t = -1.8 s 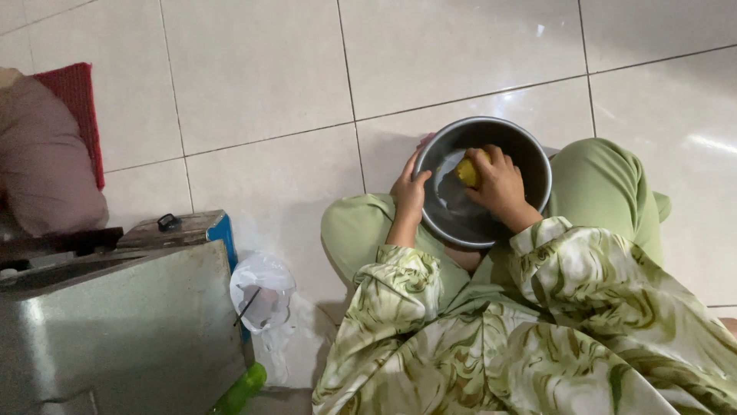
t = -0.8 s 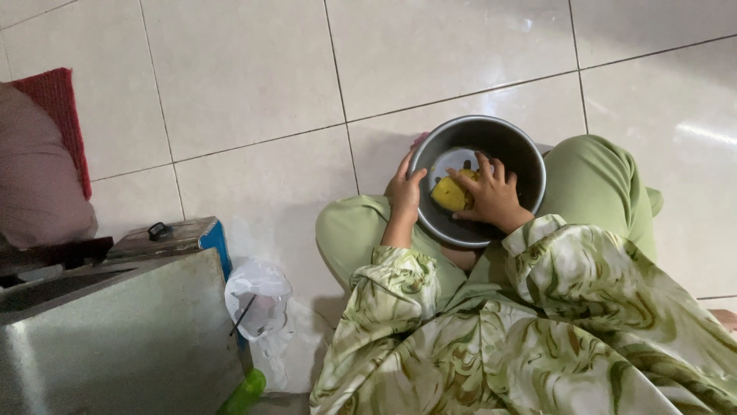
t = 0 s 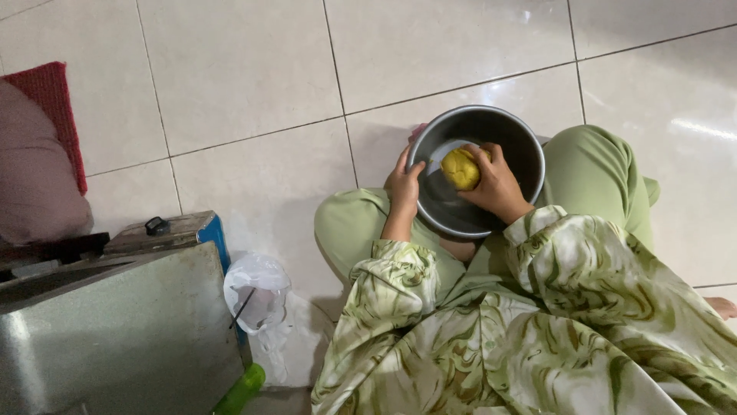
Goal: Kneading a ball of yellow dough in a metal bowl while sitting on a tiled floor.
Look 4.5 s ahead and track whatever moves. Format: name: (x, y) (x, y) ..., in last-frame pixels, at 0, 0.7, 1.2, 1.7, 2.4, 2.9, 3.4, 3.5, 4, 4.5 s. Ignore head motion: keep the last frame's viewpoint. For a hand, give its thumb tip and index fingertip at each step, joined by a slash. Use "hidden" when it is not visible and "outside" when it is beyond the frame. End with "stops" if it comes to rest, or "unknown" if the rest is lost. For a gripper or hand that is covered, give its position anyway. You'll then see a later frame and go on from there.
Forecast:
yellow dough ball: (462, 168) (457, 172) (464, 171) (456, 185) (459, 162) (460, 165) (467, 156) (470, 156) (463, 162) (455, 153)
round metal bowl: (476, 172) (476, 164) (475, 166) (477, 166) (479, 163) (477, 159) stops
left hand: (422, 161)/(413, 143) (424, 156)/(414, 139) (427, 158)/(416, 141) (425, 159)/(415, 142) (425, 158)/(415, 140) (451, 166)/(456, 143) (484, 176)/(481, 146) (485, 174)/(482, 147) (480, 196)/(497, 153) (490, 164)/(495, 139)
right hand: (460, 194)/(466, 142) (446, 187)/(449, 162) (467, 185)/(473, 149) (444, 206)/(446, 164) (455, 196)/(440, 157) (479, 173)/(472, 153) (524, 136)/(531, 114) (525, 136)/(533, 113) (521, 136)/(528, 112) (515, 131)/(527, 107)

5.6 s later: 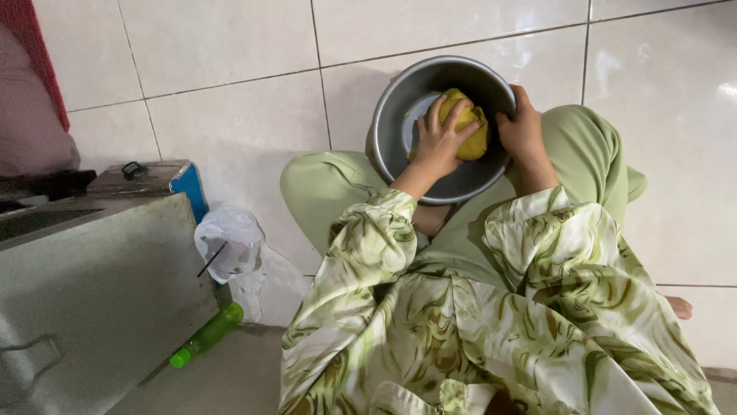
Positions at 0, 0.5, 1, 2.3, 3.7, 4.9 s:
yellow dough ball: (461, 124) (451, 127) (457, 123) (431, 131) (460, 135) (446, 141)
left hand: (458, 158)/(476, 127) (469, 156)/(481, 113) (462, 157)/(464, 125) (445, 164)/(445, 113) (466, 163)/(465, 125) (451, 176)/(458, 137)

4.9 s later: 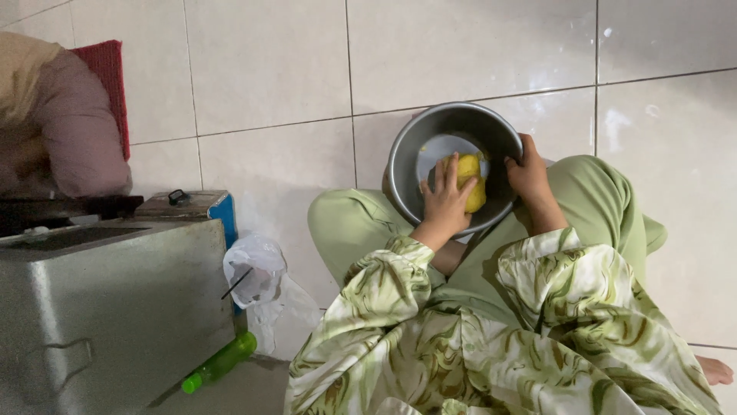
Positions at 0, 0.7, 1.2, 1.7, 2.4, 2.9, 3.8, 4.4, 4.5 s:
yellow dough ball: (463, 182) (471, 171) (472, 171) (473, 173) (475, 173) (475, 176) (455, 164) (441, 162) (447, 174)
left hand: (467, 214)/(474, 179) (485, 192)/(472, 166) (473, 200)/(494, 167) (477, 201)/(485, 157) (488, 195)/(481, 144) (487, 203)/(485, 160) (468, 171)/(478, 163) (444, 195)/(471, 166) (449, 207)/(466, 165)

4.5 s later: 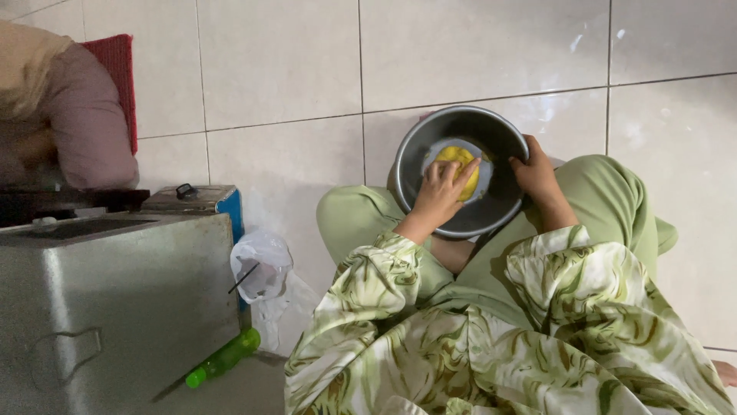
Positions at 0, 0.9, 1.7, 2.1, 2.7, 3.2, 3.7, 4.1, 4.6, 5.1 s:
yellow dough ball: (458, 171) (474, 190) (463, 170) (484, 176) (465, 178) (443, 190) (435, 190) (436, 184) (436, 187) (446, 181)
round metal bowl: (463, 172) (465, 172) (465, 169) (465, 173) (462, 177) (468, 189) (462, 189) (461, 189) (467, 192) (468, 194)
left hand: (459, 204)/(478, 161) (476, 216)/(485, 188) (477, 206)/(492, 174) (483, 206)/(492, 164) (410, 167)/(402, 136) (410, 177)/(411, 146) (412, 159)/(412, 140) (412, 158)/(412, 141) (416, 161)/(418, 144) (419, 163)/(417, 145)
right hand: (510, 160)/(515, 139) (511, 160)/(515, 137) (511, 158)/(517, 137) (513, 157)/(518, 138) (452, 191)/(459, 148) (435, 200)/(437, 169) (436, 218)/(430, 172) (425, 206)/(433, 158) (430, 215)/(430, 171) (438, 187)/(460, 152)

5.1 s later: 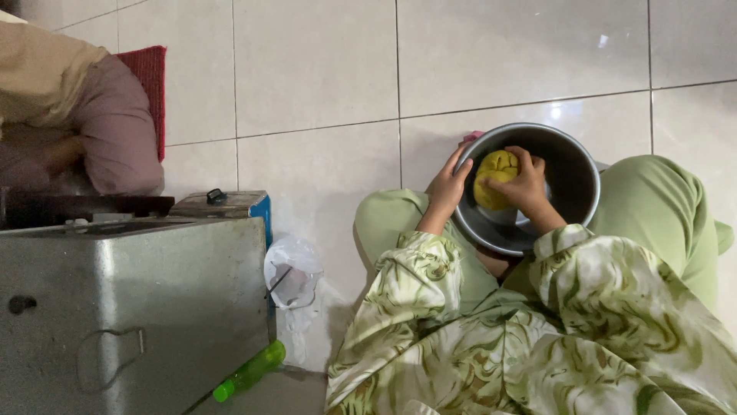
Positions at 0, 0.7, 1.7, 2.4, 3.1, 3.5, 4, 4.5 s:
yellow dough ball: (495, 179) (492, 181) (487, 174) (486, 177) (509, 176) (519, 189) (531, 183) (530, 192)
left hand: (474, 157)/(468, 141) (471, 157)/(470, 136) (470, 159)/(468, 138) (467, 158)/(467, 136) (522, 177)/(510, 147) (527, 204)/(526, 175) (543, 195)/(535, 174) (526, 207)/(538, 179)
right hand: (487, 184)/(510, 149) (479, 196)/(502, 146) (475, 197)/(493, 152) (476, 205)/(486, 160) (507, 210)/(510, 167) (575, 155)/(579, 139) (575, 150)/(590, 132) (563, 157)/(577, 136)

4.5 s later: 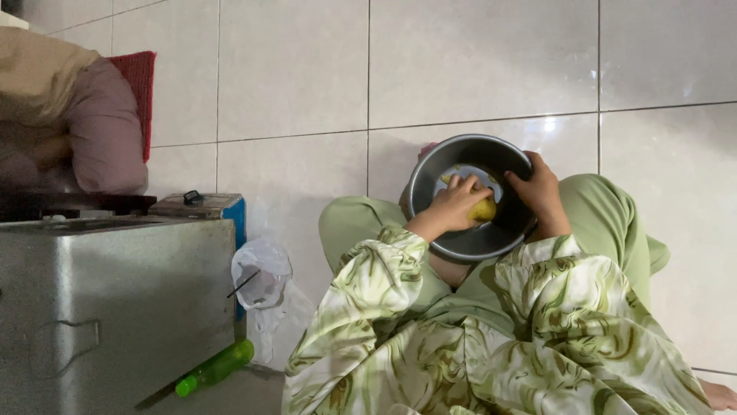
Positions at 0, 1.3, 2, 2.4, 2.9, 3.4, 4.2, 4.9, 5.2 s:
yellow dough ball: (478, 206) (481, 210) (481, 196) (476, 199) (468, 201) (471, 195) (487, 190) (483, 199) (500, 190)
left hand: (474, 220)/(485, 194) (488, 236)/(499, 200) (478, 222)/(489, 181) (494, 214)/(503, 195) (459, 225)/(463, 178) (484, 216)/(489, 185) (496, 211)/(481, 169) (479, 227)/(482, 185) (501, 214)/(499, 174)

